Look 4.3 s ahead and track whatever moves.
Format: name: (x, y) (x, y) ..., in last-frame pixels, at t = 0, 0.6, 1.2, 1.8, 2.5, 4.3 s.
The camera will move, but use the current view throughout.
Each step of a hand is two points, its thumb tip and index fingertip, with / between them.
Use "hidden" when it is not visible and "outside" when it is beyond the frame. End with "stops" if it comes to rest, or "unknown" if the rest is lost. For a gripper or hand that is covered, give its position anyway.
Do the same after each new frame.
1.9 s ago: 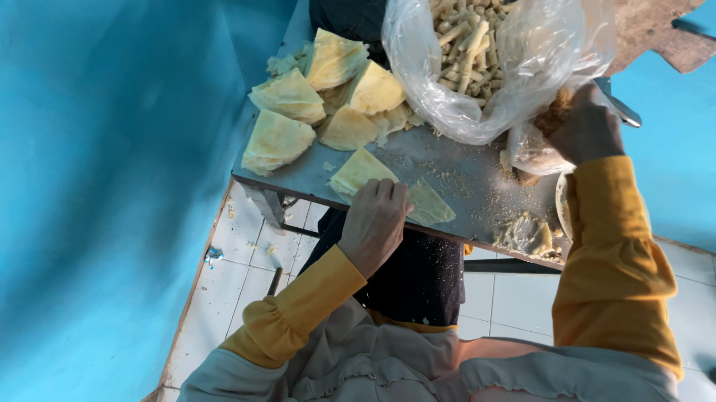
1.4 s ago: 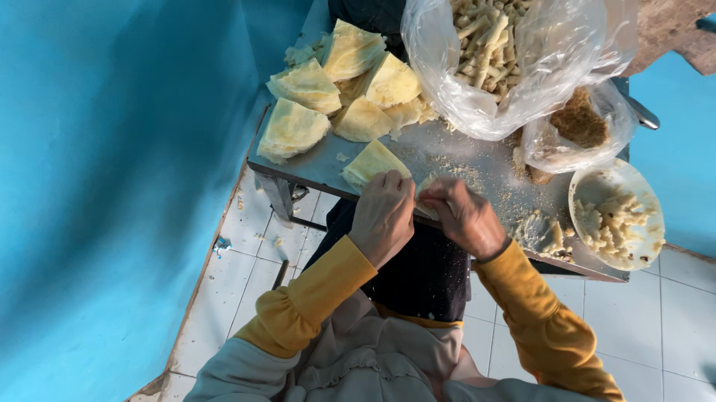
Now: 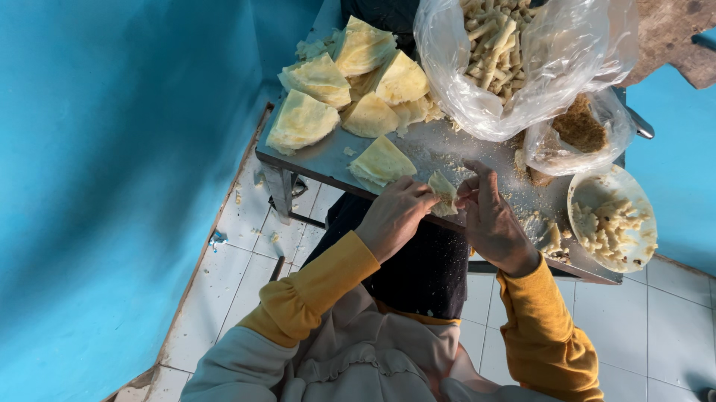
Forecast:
thin triangular pastry wrapper: (443, 194) (440, 186) (448, 183) (446, 179) (440, 184) hidden
left hand: (421, 210)/(439, 197) (428, 204)/(436, 192) (428, 198)/(434, 190) (431, 194)/(435, 185) (426, 183)/(433, 176) (353, 154)/(365, 123)
right hand: (472, 199)/(467, 162) (450, 212)/(455, 175) (451, 194)/(455, 161) (453, 189)/(459, 155) (453, 180)/(459, 145) (403, 150)/(400, 121)

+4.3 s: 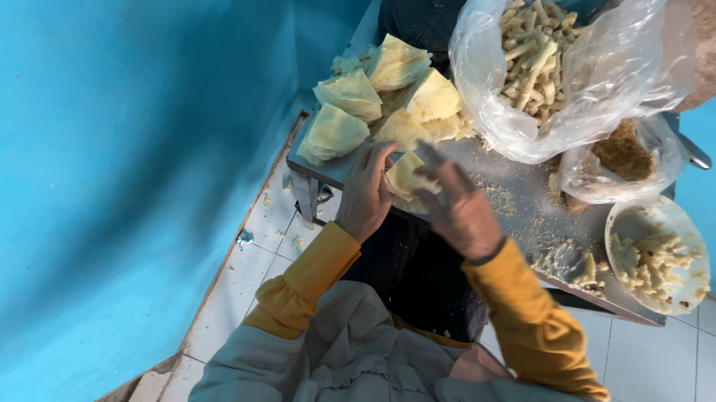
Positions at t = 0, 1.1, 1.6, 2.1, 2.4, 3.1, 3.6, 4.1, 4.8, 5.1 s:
thin triangular pastry wrapper: (405, 175) (405, 175) (405, 175) (464, 208) (457, 206) (464, 206) (464, 206) (460, 204) (469, 208) (465, 203)
left hand: (381, 174)/(395, 144) (440, 237)/(446, 219) (442, 233)/(448, 219) (438, 231)/(445, 217) (434, 229)/(443, 215) (435, 227)/(442, 214) (437, 212)/(430, 200) (440, 208)/(436, 202) (440, 227)/(458, 214) (447, 223)/(455, 211)
right hand: (432, 173)/(431, 145) (525, 257)/(516, 234) (578, 293)/(573, 259) (489, 227)/(475, 197) (469, 211)/(468, 175) (587, 142)/(601, 123) (579, 158)/(610, 136) (483, 218)/(475, 208) (498, 213)/(494, 184) (483, 218)/(482, 191)

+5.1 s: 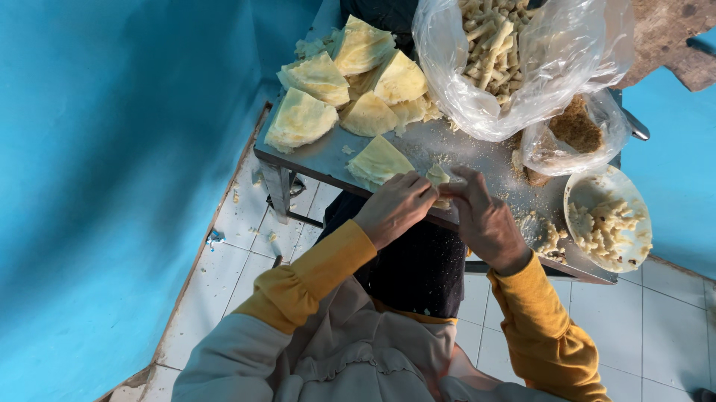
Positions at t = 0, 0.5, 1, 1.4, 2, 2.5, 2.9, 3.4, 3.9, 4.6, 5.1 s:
thin triangular pastry wrapper: (440, 184) (443, 177) (441, 177) (440, 182) (446, 175) (439, 159) hidden hidden hidden hidden hidden
left hand: (423, 206)/(431, 194) (429, 198)/(436, 183) (430, 177)/(431, 172) (425, 183)/(429, 175) (425, 189)/(427, 176) (431, 163)/(427, 128) (370, 175)/(374, 165) (363, 183)/(375, 163) (356, 187)/(373, 161) stops
right hand: (458, 198)/(455, 171) (449, 184)/(451, 150) (449, 180)/(452, 142) (452, 175)/(459, 144) (450, 181)/(455, 147) (460, 187)/(454, 132) (522, 93)/(566, 72) (394, 156)/(401, 118) (390, 161)/(403, 120) (388, 158)/(401, 123) (389, 157)/(403, 131)

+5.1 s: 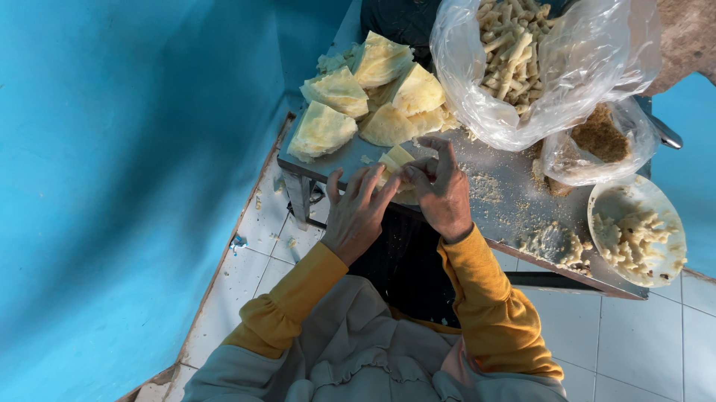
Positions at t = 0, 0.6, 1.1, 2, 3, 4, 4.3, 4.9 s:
thin triangular pastry wrapper: (394, 165) (396, 167) (402, 167) (466, 202) (464, 202) (463, 198) (463, 198) (457, 199)
left hand: (377, 199)/(393, 177) (373, 201)/(385, 182) (372, 201)/(386, 175) (439, 226)/(443, 211) (439, 224)/(448, 208) (437, 206)/(436, 194) (441, 204)/(434, 191) (437, 201)/(434, 194)
right hand: (410, 170)/(423, 144) (406, 176)/(420, 148) (422, 171)/(440, 141) (592, 272)/(578, 234) (474, 214)/(463, 183) (565, 127)/(589, 110) (579, 124)/(612, 105) (478, 211)/(475, 201)

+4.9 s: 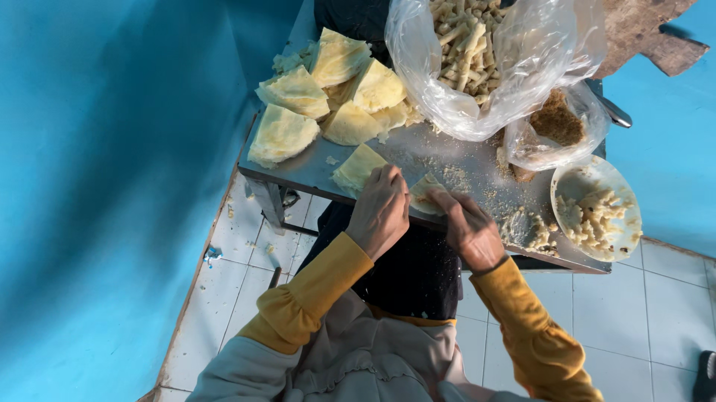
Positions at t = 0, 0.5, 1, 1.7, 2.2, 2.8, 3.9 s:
left hand: (407, 197)/(403, 190) (415, 203)/(419, 195) (408, 216)/(425, 202) (412, 211)/(424, 200) (416, 205)/(422, 194) (418, 199)/(421, 192) (414, 204)/(413, 187)
right hand: (448, 204)/(444, 195) (463, 203)/(467, 181) (456, 205)/(463, 175) (459, 200)/(454, 171) (435, 211)/(437, 179) (440, 191)/(441, 163) (444, 192)/(443, 171)

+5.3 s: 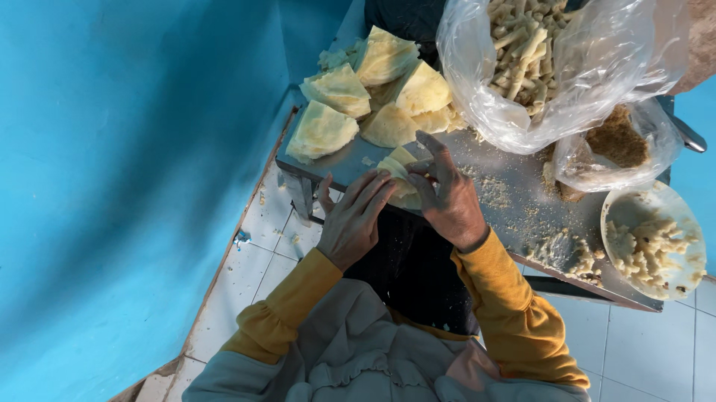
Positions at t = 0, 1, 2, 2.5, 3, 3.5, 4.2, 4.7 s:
thin triangular pastry wrapper: (399, 169) hidden (464, 218) (459, 214) (463, 214) stops
left hand: (373, 206)/(393, 183) (374, 199)/(385, 180) (434, 233)/(445, 221) (434, 230)/(444, 220) (440, 228)/(447, 219) (442, 220)/(435, 206) (445, 214)/(439, 210) (441, 240)/(460, 221)
right hand: (414, 175)/(423, 132) (525, 181)/(578, 157) (460, 240)/(461, 188) (499, 229)/(464, 211) (584, 127)/(602, 114) (567, 168)/(593, 140) (491, 224)/(498, 211) (492, 225)/(494, 202)

